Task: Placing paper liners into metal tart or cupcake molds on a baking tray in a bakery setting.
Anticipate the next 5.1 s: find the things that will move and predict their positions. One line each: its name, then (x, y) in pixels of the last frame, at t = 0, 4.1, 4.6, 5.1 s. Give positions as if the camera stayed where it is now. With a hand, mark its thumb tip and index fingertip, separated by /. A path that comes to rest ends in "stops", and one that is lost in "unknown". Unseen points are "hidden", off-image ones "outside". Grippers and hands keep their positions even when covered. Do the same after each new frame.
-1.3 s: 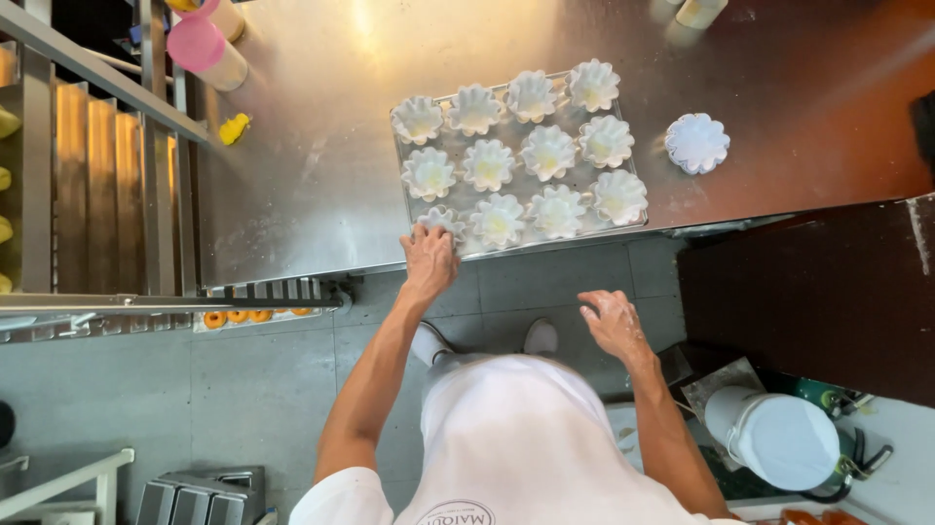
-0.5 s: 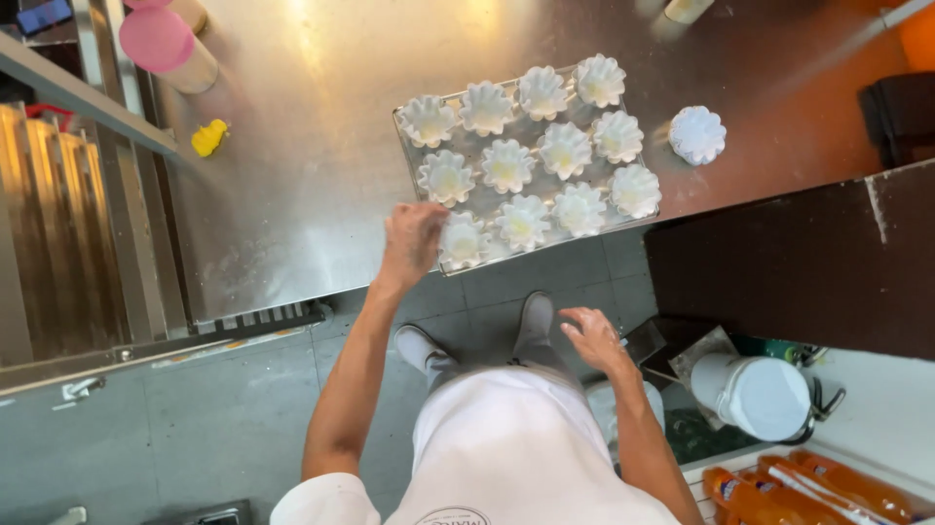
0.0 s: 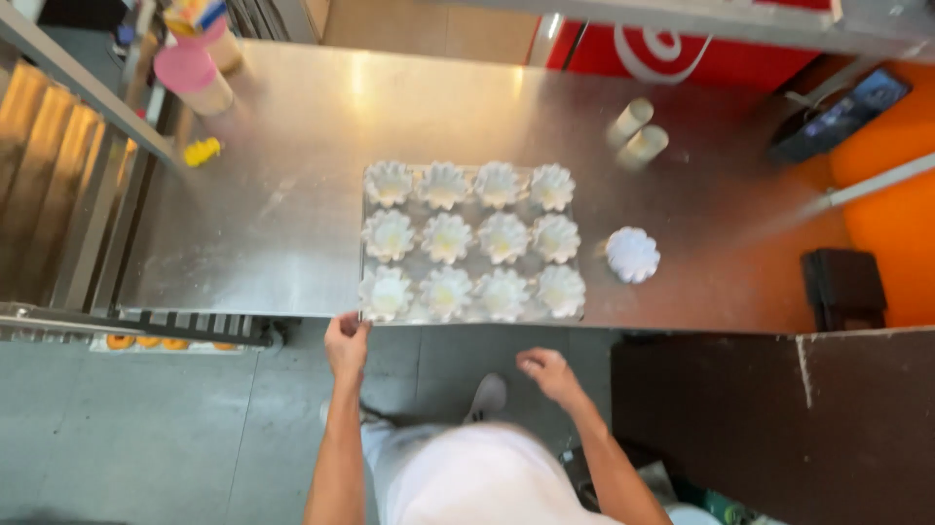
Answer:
metal tray of paper-lined fluted molds: (472, 244) outside stops
metal tray of greased fluted molds: hidden hidden (452, 293) (464, 268)

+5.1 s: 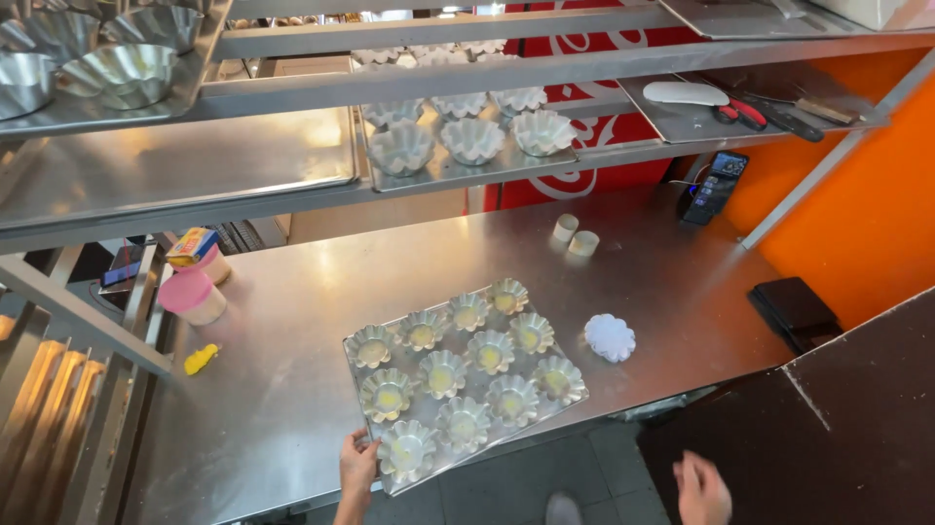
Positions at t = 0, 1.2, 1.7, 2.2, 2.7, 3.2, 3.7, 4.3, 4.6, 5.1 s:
metal tray of greased fluted molds: (465, 382) (455, 364) stops
white fluted paper liner: hidden hidden (600, 322) (555, 355) (552, 359) (559, 364) (557, 359) (555, 358) (560, 359) (564, 359)
left hand: (379, 434)/(370, 429) (374, 463)/(383, 473) (364, 490)/(347, 491) (541, 390)/(541, 351) (539, 409)/(537, 378) (560, 408)/(545, 379) (536, 347)/(542, 340) (535, 376)/(542, 360) (542, 375)/(543, 369) (539, 369)/(535, 373)
right hand: (683, 441)/(681, 431) (604, 344)/(603, 350) (614, 339)/(608, 338) (564, 385)/(561, 383) (556, 383)/(553, 387) (596, 348)/(589, 342) (605, 346)/(603, 340) (603, 345)/(601, 327) (584, 348)/(584, 332) (606, 362)/(610, 347)

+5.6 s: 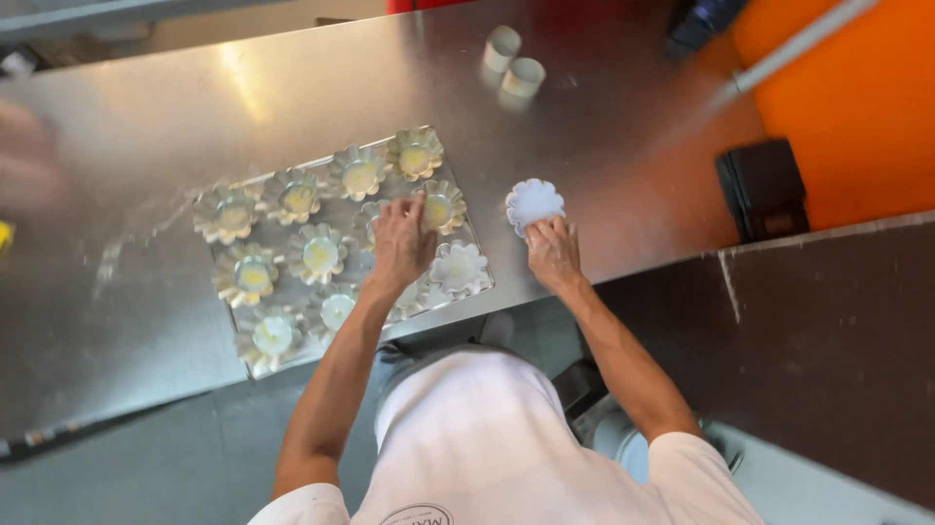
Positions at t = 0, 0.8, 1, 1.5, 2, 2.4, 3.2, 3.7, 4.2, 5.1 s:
white fluted paper liner: hidden (464, 168) (434, 202) (431, 195) (435, 199) (451, 208) (440, 216) stops
white fluted paper liner: hidden hidden hidden hidden hidden hidden (545, 210) (437, 128) (415, 143) (415, 144)
left hand: (432, 242)/(428, 206) (465, 305)/(458, 288) (422, 265)/(416, 232) (420, 254)/(411, 224) (437, 260)/(416, 228) (461, 211)/(440, 208) (406, 175)/(421, 170) (333, 156)/(341, 140) (398, 200)/(391, 171) (419, 144)/(409, 148)
right hand: (528, 242)/(528, 237) (468, 201)/(464, 199) (448, 229)/(442, 228) (443, 226)/(439, 226) (453, 219)/(444, 218) (535, 255)/(536, 241) (527, 238)/(528, 237) (432, 153)/(426, 150) (421, 178)/(406, 173) (574, 234)/(559, 220)

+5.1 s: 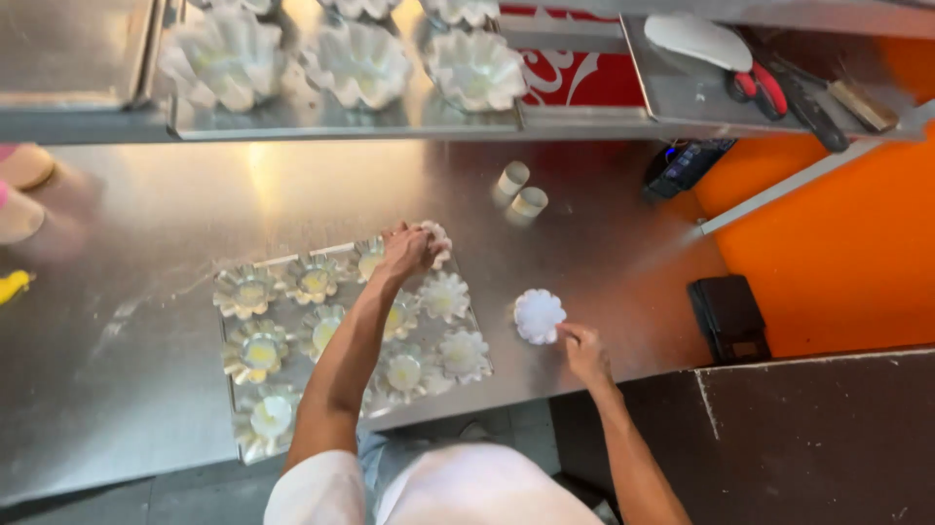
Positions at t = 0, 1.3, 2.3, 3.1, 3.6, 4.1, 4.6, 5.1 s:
white fluted paper liner: (434, 242) (447, 267) stops
white fluted paper liner: hidden (546, 319) (539, 286) (393, 264) (391, 263) (392, 264) (388, 274) (388, 274)
white fluted paper liner: hidden hidden hidden hidden hidden hidden (546, 321) (413, 316)
left hand: (440, 243)/(430, 245) (446, 379)/(443, 365) (384, 276)/(388, 270) (373, 312)/(374, 286) (384, 314)/(384, 284) (395, 285)/(397, 285) (310, 339)/(318, 323) (345, 342)/(356, 321)
right hand: (569, 336)/(556, 322) (546, 347)/(541, 346) (535, 289)/(539, 289) (398, 289)/(392, 288) (403, 282)/(397, 278) (542, 363)/(548, 343) (534, 348)/(537, 349) (407, 346)/(400, 340)

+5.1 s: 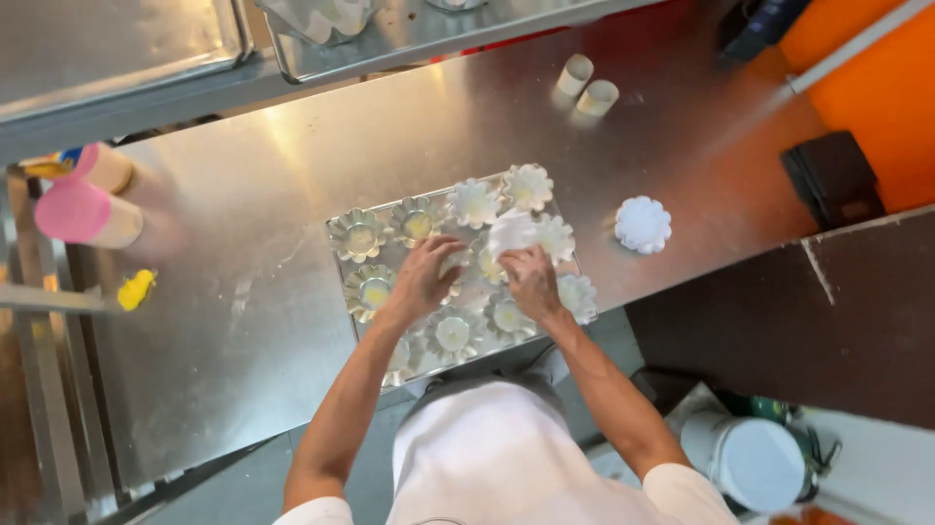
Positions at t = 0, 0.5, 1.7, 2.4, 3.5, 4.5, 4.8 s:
white fluted paper liner: (511, 233) (496, 242) stops
left hand: (460, 268)/(466, 245) (481, 296)/(476, 265) (562, 268)/(550, 245) (442, 346)/(437, 323) (528, 323)/(522, 303) (477, 347)/(477, 335) (520, 319)/(517, 301)
right hand: (511, 264)/(503, 259) (504, 275)/(495, 270) (653, 254)/(646, 247) (639, 235)/(636, 233) (649, 225)/(653, 219) (634, 223)/(627, 228) (659, 199)/(661, 198)

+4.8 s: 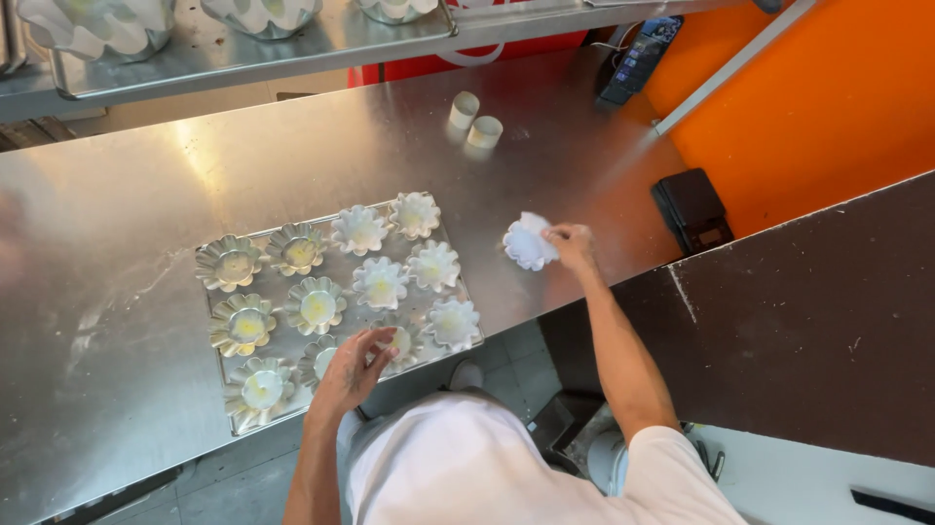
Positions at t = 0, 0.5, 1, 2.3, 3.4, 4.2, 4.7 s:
white fluted paper liner: (532, 236) (397, 326) (398, 342) (408, 336) stops
white fluted paper liner: hidden hidden hidden (536, 233) (332, 353) (333, 355) (341, 354)
left hand: (395, 352)/(394, 334) (379, 363)/(384, 325) (380, 401)/(378, 361) (399, 341)/(409, 332) (263, 431)/(247, 409) (348, 419)/(332, 377) (361, 372)/(341, 364)
right hand: (545, 232)/(547, 231) (413, 349)/(410, 350) (404, 370)/(403, 371) (523, 259)/(526, 259) (358, 370)/(349, 373) (350, 367)/(341, 369) (545, 256)/(547, 243)

